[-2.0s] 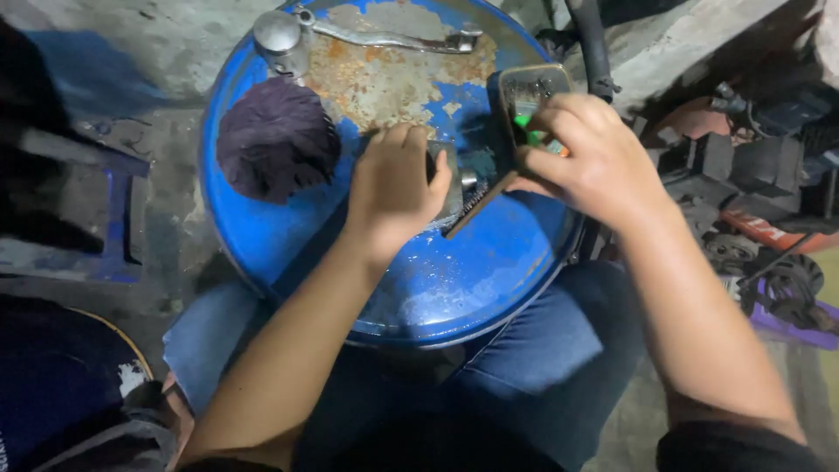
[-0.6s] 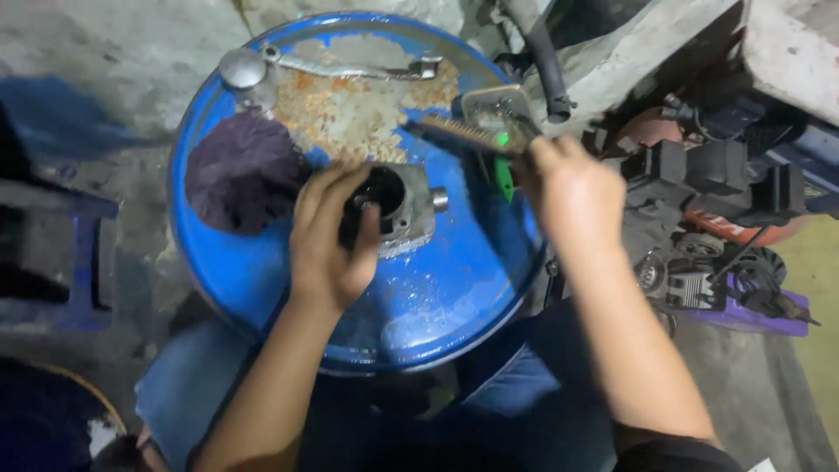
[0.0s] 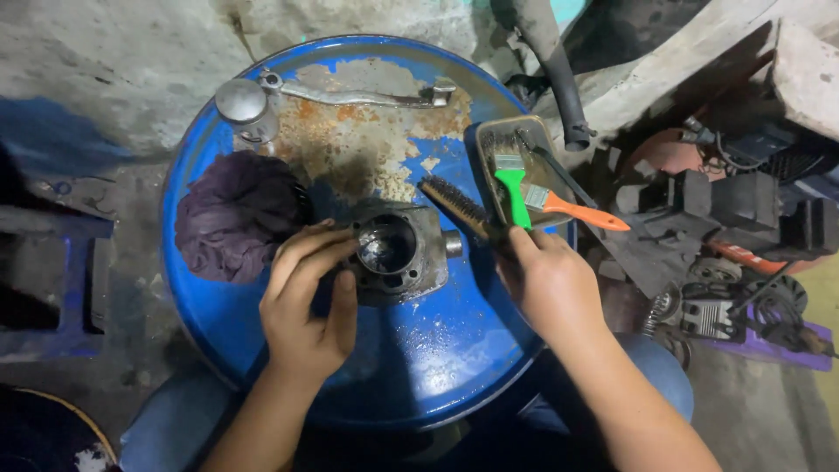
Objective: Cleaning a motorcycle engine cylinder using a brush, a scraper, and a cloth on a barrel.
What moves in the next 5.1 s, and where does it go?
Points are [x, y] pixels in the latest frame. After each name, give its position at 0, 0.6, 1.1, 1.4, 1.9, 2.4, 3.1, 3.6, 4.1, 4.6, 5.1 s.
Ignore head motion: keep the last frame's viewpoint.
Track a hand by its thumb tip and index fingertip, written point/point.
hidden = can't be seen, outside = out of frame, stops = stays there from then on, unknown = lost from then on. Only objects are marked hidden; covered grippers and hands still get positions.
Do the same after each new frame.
wooden-handled wire brush: [475, 220] [521, 187] [521, 186] [521, 182] [522, 196] [514, 199] stops
small black-handled brush: [557, 168] [557, 168] [557, 168] [557, 168] [557, 168] [557, 168] [566, 173] [545, 209] [472, 222] [443, 235] [437, 236]
left hand: [345, 266]/[356, 243] [341, 266]/[358, 246] [343, 266]/[361, 250] [345, 266]/[361, 249] [348, 268]/[365, 251] [353, 269]/[370, 253] [355, 261]/[369, 243] [376, 254]/[378, 227] [414, 187]/[417, 159] [418, 191]/[413, 161] [415, 198]/[423, 166]
right hand: [506, 267]/[512, 235] [548, 239]/[554, 214] [544, 237]/[538, 201] [552, 225]/[539, 190] [540, 233]/[533, 201] [510, 245]/[523, 204] [564, 183]/[565, 163] [547, 209]/[554, 211] [467, 225]/[476, 216] [455, 250]/[472, 240] [441, 246]/[463, 234]

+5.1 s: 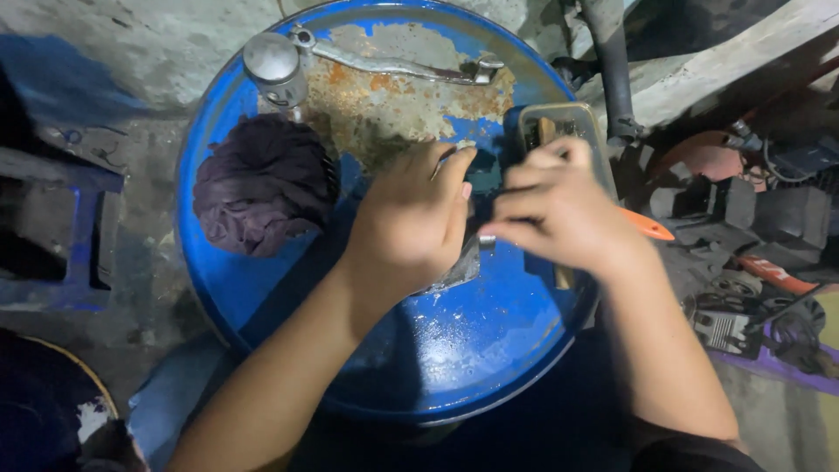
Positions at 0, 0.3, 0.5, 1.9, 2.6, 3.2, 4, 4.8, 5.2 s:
small black-handled brush: [486, 232] [478, 236] [477, 235] [487, 251] [493, 239] [486, 240] [495, 261] [501, 248] [503, 233]
metal engine cylinder: [431, 241] [429, 242] [430, 240] [425, 243] [426, 241] [436, 241] [443, 237] [449, 228] [451, 229]
left hand: [460, 186]/[471, 152] [460, 185]/[470, 157] [460, 186]/[470, 156] [464, 183]/[461, 169] [482, 223]/[473, 202] [460, 254]/[484, 237] [474, 236]/[484, 225] [486, 249]/[491, 218] [477, 266]/[494, 208]
right hand: [479, 240]/[502, 229] [469, 248]/[492, 241] [466, 254]/[496, 242] [477, 241]/[503, 234] [480, 240]/[498, 242] [485, 256]/[498, 243] [479, 279]/[502, 265] [486, 273]/[506, 259] [490, 267]/[514, 251]

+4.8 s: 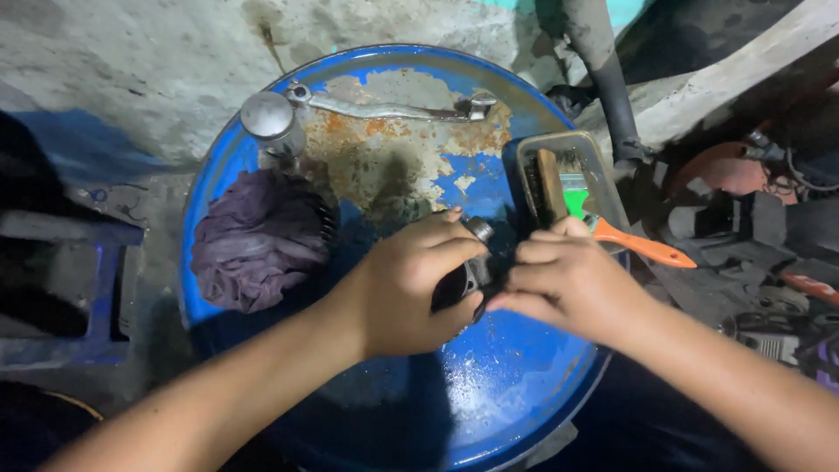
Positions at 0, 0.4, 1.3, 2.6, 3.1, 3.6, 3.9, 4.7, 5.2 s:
small black-handled brush: [498, 292] [503, 277] [499, 285] [505, 265] [503, 275] [480, 310] [489, 294] [496, 293] [486, 303]
left hand: [483, 293]/[488, 259] [475, 310]/[491, 247] [477, 300]/[487, 248] [482, 297]/[488, 246] [484, 297]/[487, 246] [480, 292]/[485, 249] [476, 280]/[483, 230] [487, 285]/[481, 223] [477, 283]/[481, 269]
right hand: [489, 314]/[510, 297] [494, 307]/[519, 288] [489, 303]/[513, 297] [502, 283]/[525, 275] [493, 294]/[519, 285] [471, 326]/[484, 321] [481, 315]/[500, 308] [484, 307]/[509, 308] [476, 319]/[489, 316]

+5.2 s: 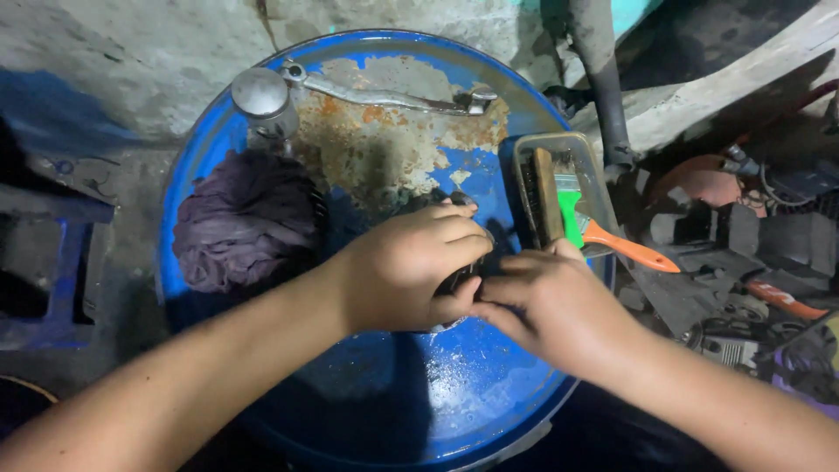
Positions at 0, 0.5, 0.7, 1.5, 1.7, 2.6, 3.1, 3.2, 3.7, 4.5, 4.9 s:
small black-handled brush: [480, 298] [500, 258] [485, 291] [490, 285] [495, 273] [492, 268] [503, 262] [492, 288] [488, 299] [482, 290] [481, 287]
left hand: [477, 278]/[480, 264] [486, 266]/[470, 267] [484, 271]/[484, 254] [470, 258]/[489, 243] [470, 255]/[488, 240] [470, 255]/[488, 236] [469, 254]/[488, 237] [470, 256]/[487, 238] [470, 257]/[486, 240] [469, 258]/[481, 250] [473, 257]/[482, 250]
right hand: [470, 314]/[483, 311] [497, 273]/[517, 268] [477, 307]/[493, 297] [481, 300]/[504, 289] [488, 296]/[508, 283] [487, 286]/[511, 280] [500, 278]/[520, 277] [482, 306]/[516, 304] [477, 323]/[497, 321] [471, 314]/[485, 311] [475, 306]/[509, 300]

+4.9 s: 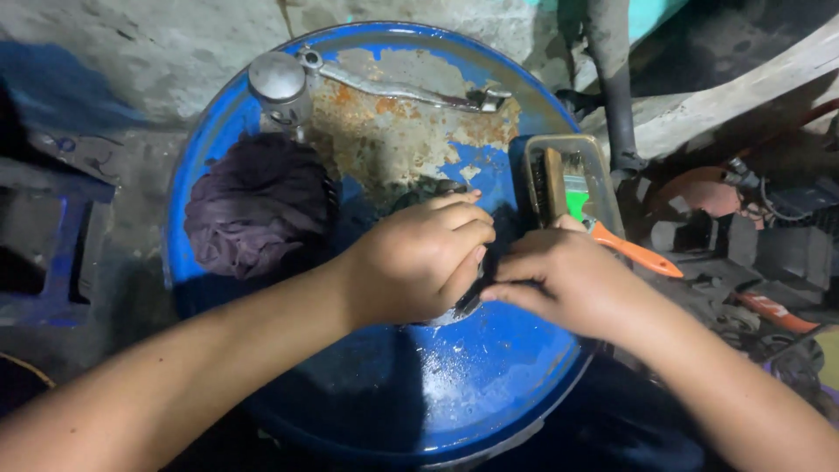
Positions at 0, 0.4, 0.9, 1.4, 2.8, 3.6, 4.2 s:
small black-handled brush: [489, 282] [496, 277] [516, 245] [500, 278] [516, 248] [511, 261] [492, 296]
right hand: [483, 300]/[516, 296] [489, 296]/[515, 290] [507, 261]/[530, 263] [487, 298]/[530, 297] [505, 262]/[521, 262] [504, 273]/[511, 268] [487, 309]/[488, 295]

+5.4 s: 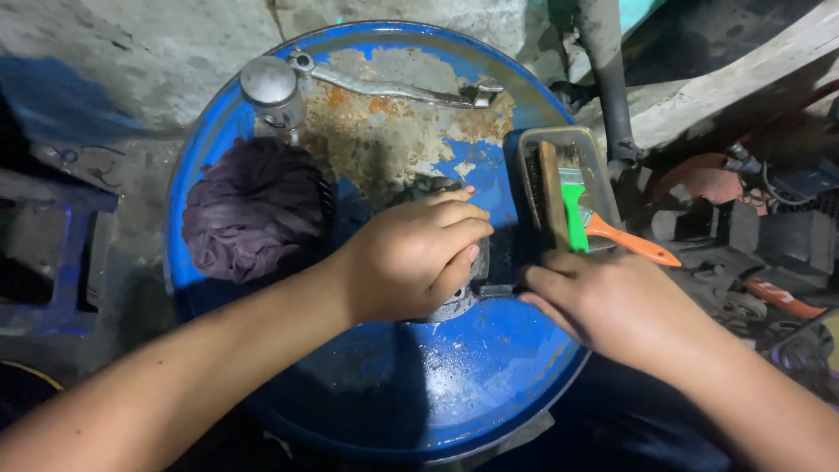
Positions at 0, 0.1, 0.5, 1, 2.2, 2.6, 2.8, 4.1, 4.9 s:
small black-handled brush: [527, 290] [523, 288] [516, 284] [514, 285] [520, 275] [513, 283] [509, 282] [480, 310] [521, 229]
left hand: [473, 249]/[493, 231] [474, 247]/[493, 231] [474, 249]/[494, 231] [476, 248]/[493, 232] [473, 247]/[492, 228] [474, 248]/[492, 228] [474, 247]/[492, 228] [476, 250]/[493, 233] [471, 244]/[497, 195]
right hand: [525, 303]/[527, 280] [516, 300]/[525, 280] [512, 296]/[523, 285] [505, 304]/[522, 292] [510, 283]/[524, 276] [499, 295]/[515, 283] [497, 295]/[514, 282] [465, 322]/[489, 312] [507, 232]/[534, 232]

